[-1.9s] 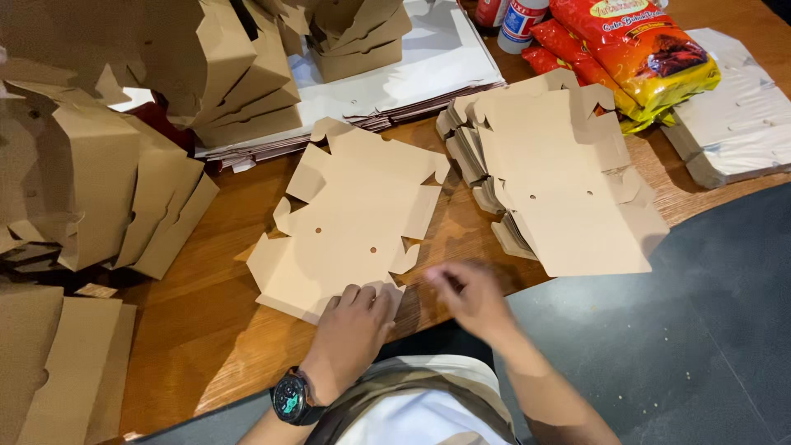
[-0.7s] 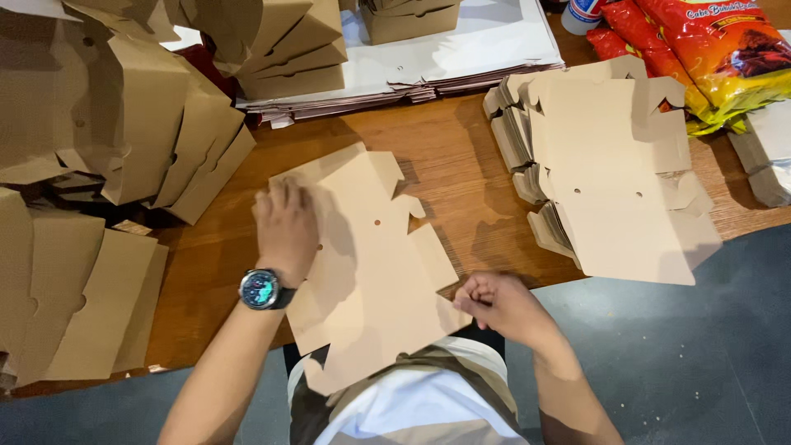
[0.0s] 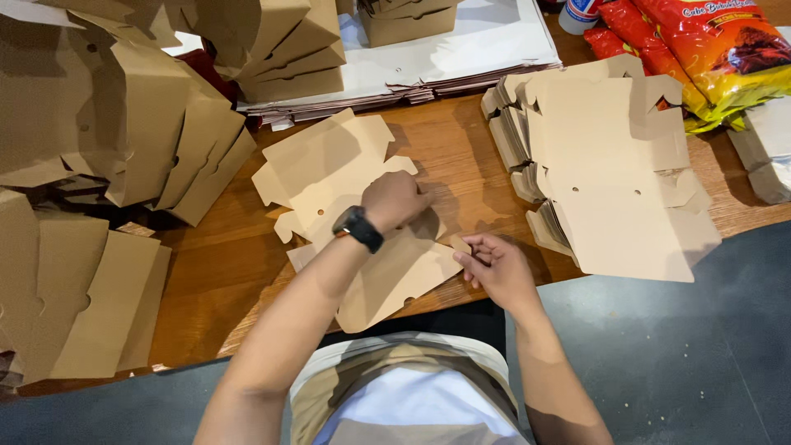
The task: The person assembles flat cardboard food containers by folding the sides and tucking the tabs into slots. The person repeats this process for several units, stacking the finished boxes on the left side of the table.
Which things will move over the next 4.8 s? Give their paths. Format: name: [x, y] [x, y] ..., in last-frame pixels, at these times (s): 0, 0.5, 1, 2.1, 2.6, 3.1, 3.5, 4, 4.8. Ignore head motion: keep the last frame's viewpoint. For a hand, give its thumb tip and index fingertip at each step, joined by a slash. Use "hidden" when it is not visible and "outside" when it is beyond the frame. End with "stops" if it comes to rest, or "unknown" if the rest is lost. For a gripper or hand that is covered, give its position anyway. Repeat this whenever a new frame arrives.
brown cardboard food box: [352, 216] [334, 200] [326, 202] [331, 205] [331, 206] [330, 207] [333, 214] [360, 229] [349, 249]
left hand: [437, 200]/[415, 213] [393, 221]/[394, 221] [394, 223]/[390, 232] [397, 224]/[397, 210] [407, 224]/[409, 217] [411, 223]/[402, 215] [361, 249]/[380, 241] [410, 298]/[402, 298] [420, 256]/[420, 262]
right hand: [460, 259]/[459, 244] [429, 227]/[426, 220] [420, 227]/[417, 225] [413, 214]/[411, 215] [425, 223]/[425, 227] [412, 217]/[418, 224] [431, 225]/[437, 221] [456, 195]/[479, 201] [455, 265]/[455, 286]

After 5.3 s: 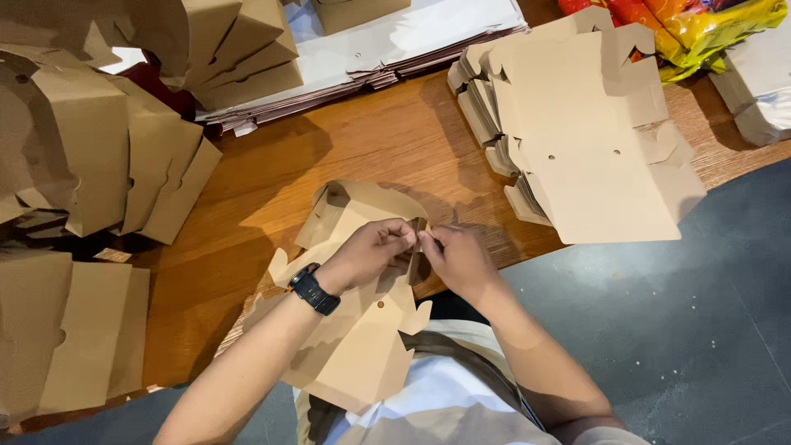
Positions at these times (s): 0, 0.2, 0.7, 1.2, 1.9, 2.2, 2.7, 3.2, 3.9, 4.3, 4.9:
brown cardboard food box: [355, 294] [353, 293] [349, 293] [340, 287] [358, 269] [353, 256] [352, 255] [348, 253] [328, 222] [309, 216] [351, 199]
left hand: [412, 240]/[416, 246] [410, 245]/[416, 227] [408, 244]/[414, 224] [413, 232]/[409, 233] [394, 210]/[383, 224] [401, 224]/[392, 241] [400, 223]/[395, 239] [401, 225]/[388, 252] [405, 230]/[388, 261] [356, 283]/[370, 275] [345, 279]/[347, 253]
right hand: [422, 236]/[434, 254] [428, 233]/[432, 252] [415, 238]/[422, 258] [420, 241]/[411, 245] [427, 256]/[433, 266] [426, 244]/[427, 254] [424, 242]/[420, 246] [420, 244]/[422, 250] [405, 234]/[412, 241] [488, 211]/[473, 208] [435, 247]/[435, 218]

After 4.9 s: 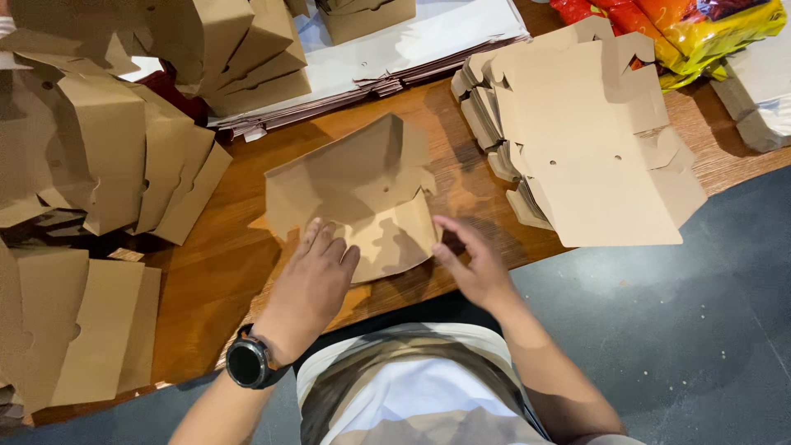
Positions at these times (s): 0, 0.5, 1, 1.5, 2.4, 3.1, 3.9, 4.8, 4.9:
brown cardboard food box: [355, 201] [338, 210] [336, 204] [331, 202] [334, 192] [339, 211] [331, 230] outside outside
left hand: [348, 279]/[350, 254] [394, 278]/[389, 276] [366, 261]/[364, 270] [375, 263]/[371, 266] [383, 268]/[367, 263] [258, 238]/[253, 224] [263, 247]/[258, 253] [329, 208]/[325, 181] [340, 217]/[344, 196]
right hand: [436, 249]/[436, 221] [419, 212]/[424, 208] [408, 224]/[408, 247] [393, 225]/[395, 246] [384, 229]/[389, 206] [378, 216]/[378, 214] [417, 210]/[422, 220] outside outside

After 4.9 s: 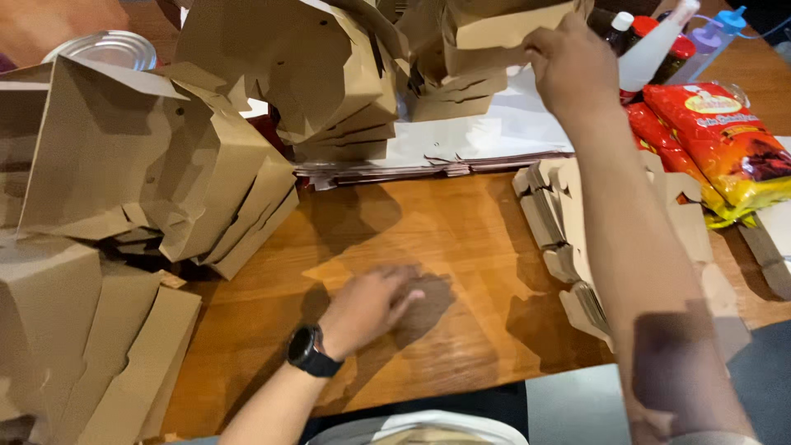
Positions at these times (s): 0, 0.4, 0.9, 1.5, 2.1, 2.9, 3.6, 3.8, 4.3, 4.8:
brown cardboard food box: [513, 27] [456, 16] [447, 21] [462, 42] [474, 20] stops
brown cardboard food box: [674, 241] [674, 241] [674, 241] [674, 241] [674, 241] [716, 269] outside outside [505, 284] [437, 302]
left hand: [423, 296]/[422, 273] [415, 309]/[414, 287] [414, 308]/[413, 288] [460, 220]/[453, 226] [580, 235]/[575, 220] [575, 233]/[569, 221] [601, 184]/[592, 144] [568, 216]/[578, 157] [407, 345]/[430, 336] [438, 348]/[432, 341]
right hand: [531, 48]/[528, 44] [507, 25]/[496, 21] [473, 59]/[472, 54] [513, 76]/[497, 49] [708, 267]/[721, 253] [695, 246]/[701, 251] outside outside [419, 232]/[392, 241] [421, 278]/[408, 266]

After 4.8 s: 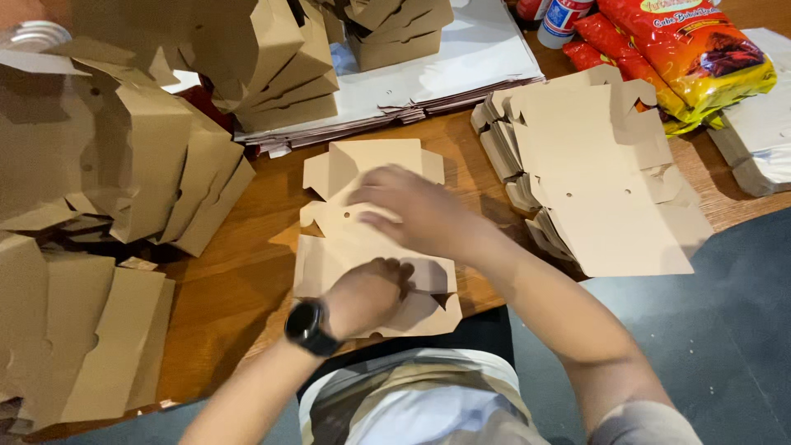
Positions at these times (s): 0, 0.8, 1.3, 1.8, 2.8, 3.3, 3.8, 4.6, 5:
brown cardboard food box: [376, 237] [375, 235] [355, 250] [351, 286] [347, 274] stops
left hand: [403, 288]/[399, 283] [427, 244]/[413, 255] [421, 268]/[420, 267] [435, 212]/[411, 264] [403, 258]/[400, 270] [407, 258]/[407, 269] [409, 256]/[410, 266] [403, 259]/[406, 266] [409, 260]/[402, 254]
right hand: [360, 218]/[348, 208] [470, 302]/[473, 303] [466, 295]/[463, 287] [456, 261]/[455, 263] [434, 251]/[432, 252] [434, 248]/[431, 249] [434, 244]/[431, 247] [431, 249]/[429, 252] [426, 249]/[425, 254]

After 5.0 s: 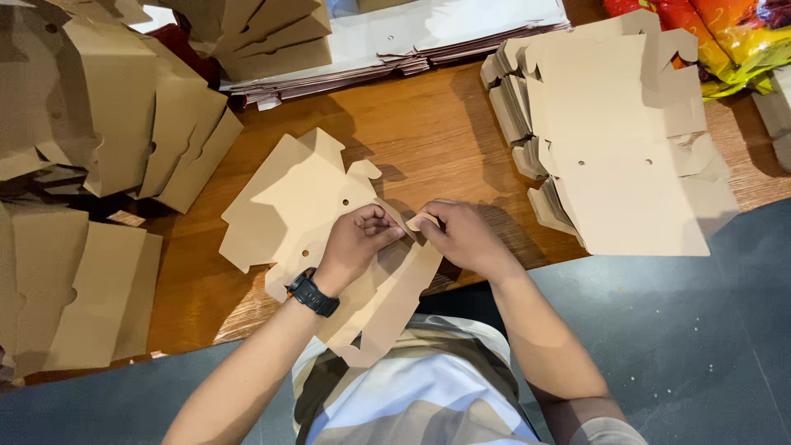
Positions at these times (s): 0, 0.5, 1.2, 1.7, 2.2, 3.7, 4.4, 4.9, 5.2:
brown cardboard food box: [332, 241] [334, 244] [333, 241] [332, 235] [350, 238] [354, 286] [354, 286] [355, 284] [351, 275]
left hand: [402, 233]/[395, 225] [409, 236]/[410, 235] [415, 237]/[411, 231] [409, 205]/[409, 202] [442, 277]/[423, 252] [417, 247]/[430, 240] [418, 245]/[425, 237] [428, 246]/[434, 236] [424, 238]/[428, 227]
right hand: [420, 222]/[419, 228] [421, 224]/[419, 228] [417, 222]/[426, 229] [426, 209]/[430, 207] [461, 251]/[481, 255] [445, 227]/[454, 248] [444, 229]/[447, 252] [444, 226]/[451, 254] [432, 225]/[442, 250]

